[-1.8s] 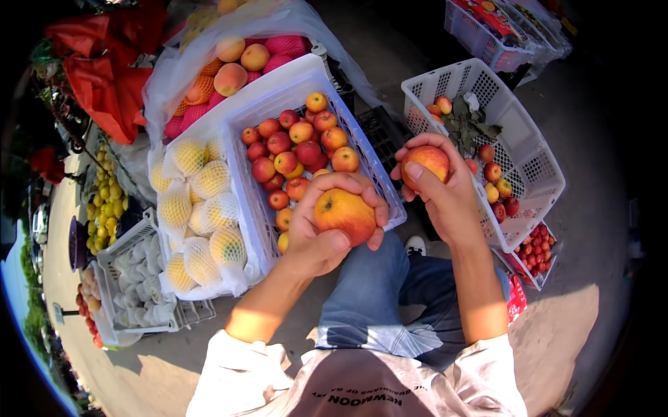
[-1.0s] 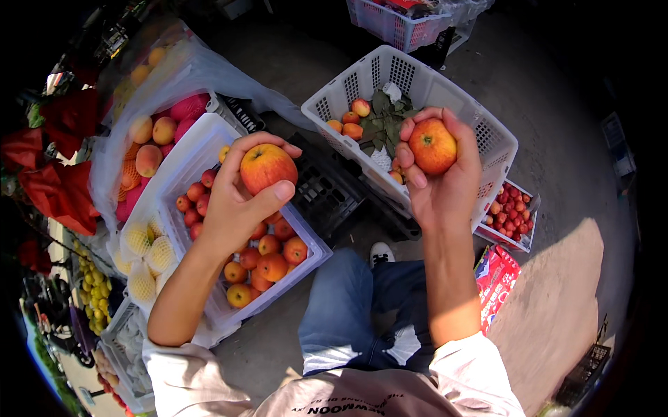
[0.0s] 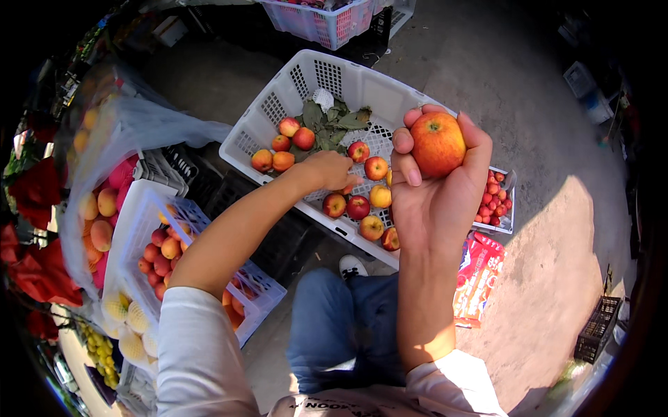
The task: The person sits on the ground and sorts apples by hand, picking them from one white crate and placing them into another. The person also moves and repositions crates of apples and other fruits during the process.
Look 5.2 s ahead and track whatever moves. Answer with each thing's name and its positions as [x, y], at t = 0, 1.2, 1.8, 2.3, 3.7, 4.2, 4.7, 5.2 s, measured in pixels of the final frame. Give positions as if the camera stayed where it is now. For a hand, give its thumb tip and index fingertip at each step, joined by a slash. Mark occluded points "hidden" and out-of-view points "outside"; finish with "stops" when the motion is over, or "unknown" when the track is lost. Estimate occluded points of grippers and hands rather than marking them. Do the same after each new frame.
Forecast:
orange-red apple: [436, 144] [209, 221] [204, 227] [206, 226] [207, 258] stops
pinkish-red apple: [347, 187] [101, 374] [167, 318] [186, 287] [201, 267] stops
yellow apple with red blush: [358, 152] [358, 152] [358, 152] [358, 152] [358, 152] [358, 152] [361, 148] [202, 288]
red-yellow striped apple: [376, 168] [376, 168] [376, 168] [376, 168] [376, 168] [376, 168] [373, 162] [268, 249]
left hand: [351, 183]/[344, 172] [163, 337]/[140, 288] [195, 308]/[177, 284] [205, 284]/[188, 271] [197, 303]/[176, 277] [312, 190]/[320, 171] [355, 161]/[367, 142] [228, 324]/[205, 254]
right hand: [465, 119]/[431, 112] [168, 227]/[153, 268] [169, 283]/[167, 245] [181, 278]/[175, 242] [203, 203]/[215, 162] [414, 171]/[412, 156] [374, 178]/[380, 151] [261, 262]/[243, 207]

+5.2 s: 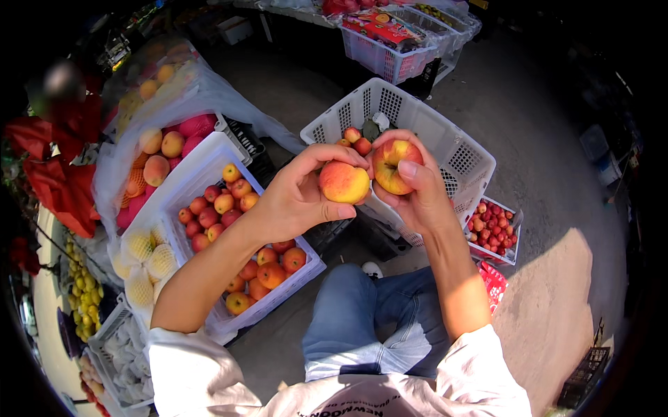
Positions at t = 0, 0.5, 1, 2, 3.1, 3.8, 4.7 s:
yellow apple with red blush: [343, 181] [192, 263] [215, 256] stops
red-yellow striped apple: [397, 166] [248, 223] [244, 234] [275, 241] stops
yellow apple: [435, 193] [435, 193] [435, 193] [435, 193] [435, 193] [469, 175] [387, 228]
yellow-orange apple: [419, 204] [419, 204] [419, 204] [419, 204] [419, 204] [418, 208] [307, 246]
left hand: [352, 217]/[355, 159] [203, 277]/[188, 234] [217, 265]/[211, 249] [267, 249]/[266, 246] [259, 251]/[252, 252] [412, 213]/[423, 208] [324, 272]/[330, 232]
right hand: [404, 161]/[382, 141] [230, 248]/[223, 207] [246, 248]/[229, 223] [274, 232]/[270, 227] [446, 163]/[446, 154] [464, 184]/[464, 164] [369, 239]/[373, 207]

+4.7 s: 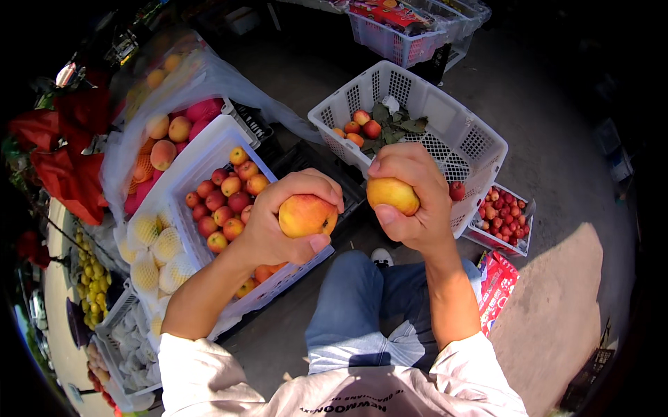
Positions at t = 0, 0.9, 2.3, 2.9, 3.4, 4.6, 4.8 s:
yellow apple: [392, 195] [326, 183] [291, 182] [304, 168] [318, 156] [382, 105] [382, 105]
yellow-orange apple: [307, 216] [261, 243] [199, 256] [231, 267] [231, 270] hidden hidden
left hand: [326, 245]/[332, 200] [296, 248]/[283, 218] [185, 266]/[199, 231] [232, 270]/[233, 251] [227, 281]/[232, 254] [248, 269]/[241, 256] [254, 269]/[248, 255]
right hand: [373, 209]/[377, 172] [308, 204]/[309, 159] [294, 159]/[267, 177] [300, 150]/[284, 157] [318, 135]/[301, 140] [436, 188]/[432, 169] [442, 216]/[437, 192]

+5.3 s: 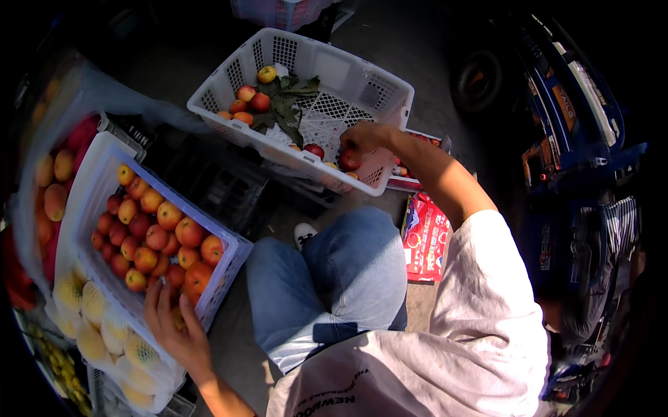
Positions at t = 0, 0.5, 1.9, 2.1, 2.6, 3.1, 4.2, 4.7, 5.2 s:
red apple with yellow patch: [350, 160] [460, 100] [387, 208] [432, 183] [123, 274] [121, 316] [116, 343] [152, 295] [189, 298]
red apple: [399, 130] [434, 117] hidden hidden [148, 274] [139, 288] [123, 259] [143, 263] [151, 252]
left hand: [179, 299]/[167, 285] [178, 296]/[165, 284] [178, 290]/[167, 284] [166, 302]/[154, 290] [151, 294]/[114, 241] [134, 336]/[105, 275] [159, 335]/[99, 318] [170, 300]/[146, 273] [197, 306]/[183, 284]
right hand: [353, 166]/[349, 149] [470, 116]/[442, 93] [383, 208]/[387, 203] [415, 194]/[428, 173] [172, 292]/[115, 238] [140, 257]/[122, 246] [145, 271]/[119, 222] [170, 262]/[134, 249] [174, 251]/[142, 238]

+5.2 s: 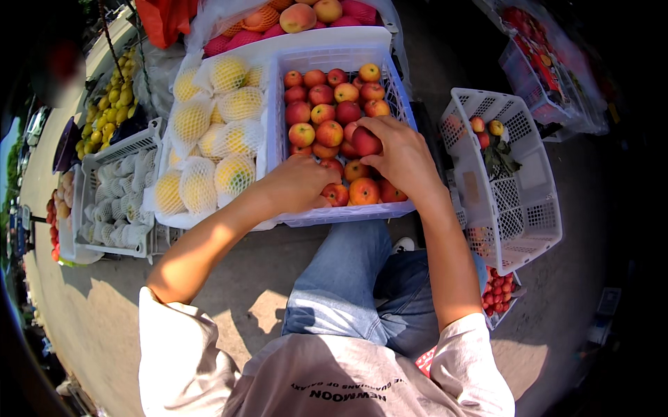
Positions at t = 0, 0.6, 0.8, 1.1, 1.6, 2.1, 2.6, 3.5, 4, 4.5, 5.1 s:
red apple: [366, 141] [326, 164] [328, 162] [329, 162] [339, 163] hidden hidden hidden hidden hidden hidden
orange-red striped apple: [482, 231] [482, 231] [482, 231] [482, 231] [482, 231] [475, 227] [547, 229] [472, 137] [434, 157] [443, 190] [503, 140]
dark red apple: [477, 208] [477, 208] [477, 208] [477, 208] [477, 208] [477, 208] [478, 211] [398, 118] [358, 135] [356, 148] [361, 154]
left hand: [327, 206]/[335, 182] [302, 160]/[310, 151] [304, 163]/[319, 151] [307, 160]/[322, 149] [309, 160]/[323, 141] [484, 179]/[493, 174] [473, 211]/[483, 211] [404, 171]/[426, 94] [370, 164]/[378, 104] [365, 182]/[369, 111] [374, 195]/[383, 125]
right hand: [372, 159]/[365, 124] [335, 174]/[327, 149] [339, 170]/[330, 148] [345, 163]/[339, 153] [514, 178]/[516, 165] [468, 235]/[479, 199] [554, 234]/[547, 219] [493, 121]/[459, 103] [451, 145]/[412, 128] [433, 212]/[423, 163] [518, 146]/[496, 103]

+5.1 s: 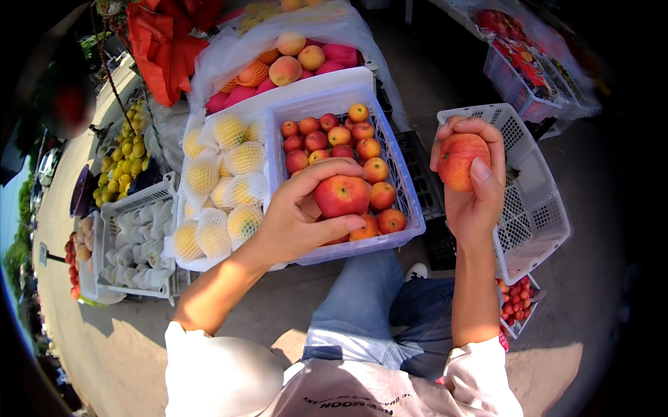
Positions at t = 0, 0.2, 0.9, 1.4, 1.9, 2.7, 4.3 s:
orange-red striped apple: [463, 162] [461, 158] [512, 158] [563, 145] [519, 155] [511, 154] [511, 154]
dark red apple: [342, 197] [342, 193] [356, 203] [354, 196] [337, 201] [337, 201] hidden
dark red and yellow apple: [497, 259] [497, 259] [497, 259] [497, 259] [497, 259] hidden [566, 213]
red apple with yellow top: [478, 210] [478, 210] [478, 210] [478, 210] [478, 210] [478, 210] [481, 182]
left hand: [359, 230]/[358, 169] [357, 223]/[356, 168] [349, 214]/[364, 198] [343, 211]/[352, 191] [335, 258]/[342, 241] [325, 251]/[333, 247] [531, 169]/[541, 164]
right hand: [477, 164]/[457, 126] [480, 160]/[460, 127] [509, 149]/[493, 126] [566, 143]/[552, 133] [510, 152]/[507, 158] [479, 270]/[470, 250] [593, 219]/[574, 185]

